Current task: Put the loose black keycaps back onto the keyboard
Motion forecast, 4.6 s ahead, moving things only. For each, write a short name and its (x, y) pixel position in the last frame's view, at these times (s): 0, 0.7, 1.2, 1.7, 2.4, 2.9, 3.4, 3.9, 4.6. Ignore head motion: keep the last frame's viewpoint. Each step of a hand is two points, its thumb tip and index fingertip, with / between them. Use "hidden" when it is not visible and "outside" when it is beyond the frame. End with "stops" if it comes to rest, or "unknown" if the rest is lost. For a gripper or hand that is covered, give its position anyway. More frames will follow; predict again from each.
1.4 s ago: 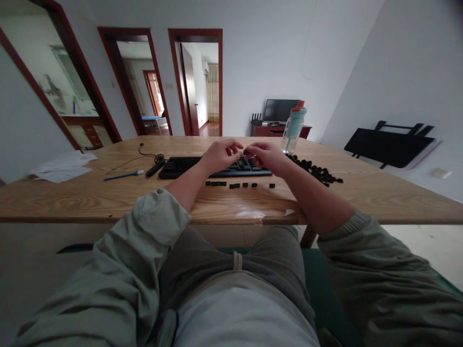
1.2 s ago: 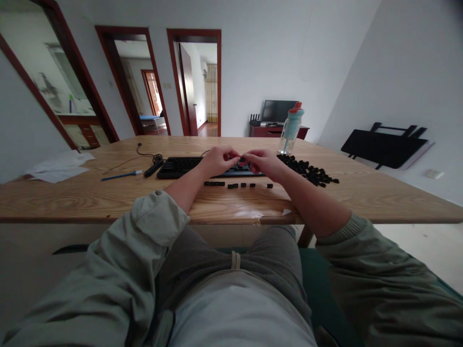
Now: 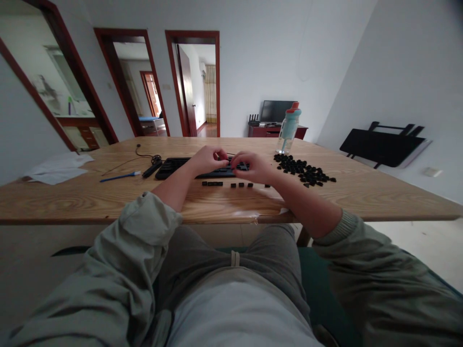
black keycap: (233, 168) (251, 174) (262, 178) (260, 184) stops
left hand: (228, 165)/(227, 163) (225, 187)/(224, 187) (225, 186)/(226, 186) (227, 178)/(226, 178) (200, 153)/(198, 155) (189, 152)/(188, 155) (190, 153)/(189, 156) (190, 153)/(188, 156) (219, 157)/(217, 160)
right hand: (234, 173)/(232, 172) (270, 171)/(271, 171) (264, 181)/(263, 180) (264, 188)/(260, 186) (318, 149)/(316, 150) (304, 171)/(302, 169) (281, 171)/(280, 171) (286, 160)/(282, 166) (266, 159)/(267, 154)

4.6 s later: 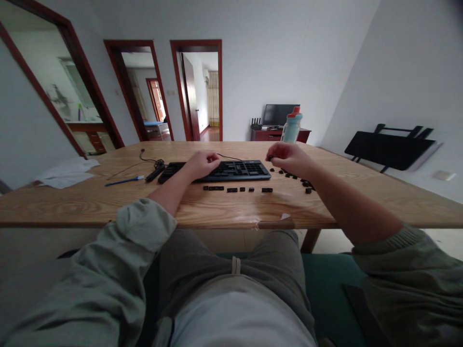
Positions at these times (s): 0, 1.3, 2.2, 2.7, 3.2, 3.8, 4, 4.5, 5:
black keycap: (268, 159) (244, 167) (241, 184) stops
left hand: (219, 162)/(218, 165) (241, 184)/(242, 184) (237, 186)/(238, 185) (238, 189)/(239, 188) (240, 188)/(238, 189) stops
right hand: (266, 163)/(267, 159) (247, 172)/(245, 171) (243, 192)/(241, 190) (247, 187)/(243, 187) stops

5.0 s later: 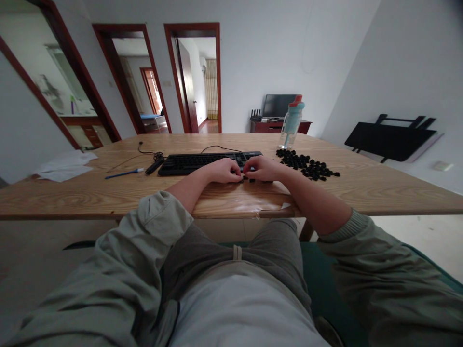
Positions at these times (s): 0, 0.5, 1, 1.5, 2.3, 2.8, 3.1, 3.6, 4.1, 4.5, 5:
left hand: (240, 180)/(237, 182) (239, 181)/(237, 182) (239, 180)/(238, 181) (239, 181)/(238, 182) (240, 180)/(238, 181) (240, 180)/(238, 181) (241, 179)/(238, 181) (239, 176)/(238, 177) (236, 167)/(235, 170) stops
right hand: (248, 176)/(244, 176) (247, 180)/(244, 181) (247, 181)/(245, 181) (247, 180)/(243, 181) (248, 182)/(245, 182) (247, 181)/(244, 182) (247, 179)/(244, 179) (272, 151)/(271, 153) (297, 162)/(292, 161) stops

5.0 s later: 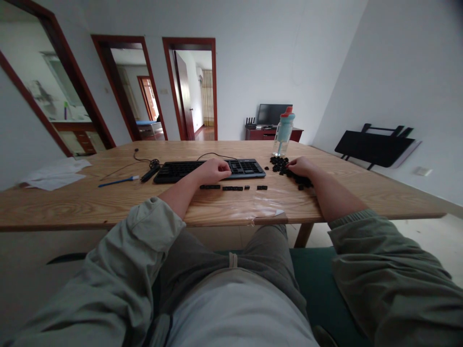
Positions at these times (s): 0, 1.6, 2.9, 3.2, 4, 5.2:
right hand: (287, 168)/(286, 168) (310, 168)/(310, 171) unknown

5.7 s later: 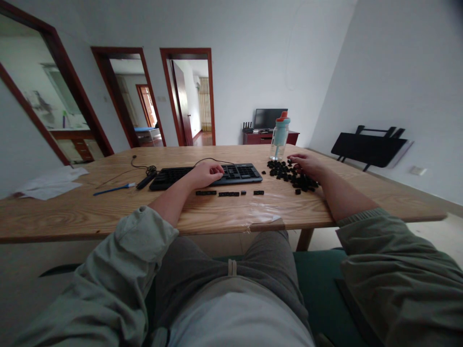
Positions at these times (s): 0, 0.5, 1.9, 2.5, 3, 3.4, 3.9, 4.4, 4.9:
black keycap: hidden hidden hidden (275, 170) (273, 170) (250, 162) (242, 168) (240, 171) (242, 172)
left hand: (222, 175)/(223, 175) (223, 176)/(223, 176) (223, 176)/(222, 178) (223, 177)/(223, 178) (223, 177)/(224, 178) (235, 176)/(239, 168) (242, 171)/(245, 167) (238, 175)/(245, 169) (240, 175)/(243, 170)
right hand: (288, 159)/(285, 160) (304, 169)/(304, 171) (277, 174)/(275, 175) (277, 173)/(277, 175) (274, 173)/(272, 171) (250, 163)/(251, 159) (244, 172)/(242, 170) (243, 175)/(241, 170) (244, 174)/(245, 170)

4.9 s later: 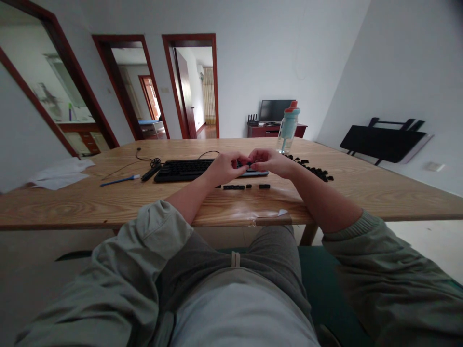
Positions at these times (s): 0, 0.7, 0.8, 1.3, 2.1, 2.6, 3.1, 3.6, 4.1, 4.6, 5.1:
black keycap: (248, 165) (262, 164) (261, 165) (259, 164) (274, 186) stops
black keycap: hidden hidden hidden hidden hidden hidden hidden hidden (277, 161) (266, 164) (259, 166)
left hand: (246, 169)/(249, 163) (256, 172)/(257, 171) (257, 171)/(257, 170) (254, 169)/(254, 167) (240, 162)/(242, 162) (241, 163)/(242, 163) (241, 163)/(242, 161) (241, 163)/(241, 161) (240, 162)/(241, 161) (260, 171)/(267, 163) (257, 170)/(260, 169)
right hand: (250, 167)/(251, 163) (265, 167)/(265, 168) (263, 170)/(265, 170) (263, 171)/(261, 172) (278, 187)/(277, 188) (276, 187)/(275, 188) (291, 155)/(290, 156) (290, 161)/(291, 160) (274, 165)/(276, 166) (267, 162)/(268, 166) (258, 167)/(264, 173)

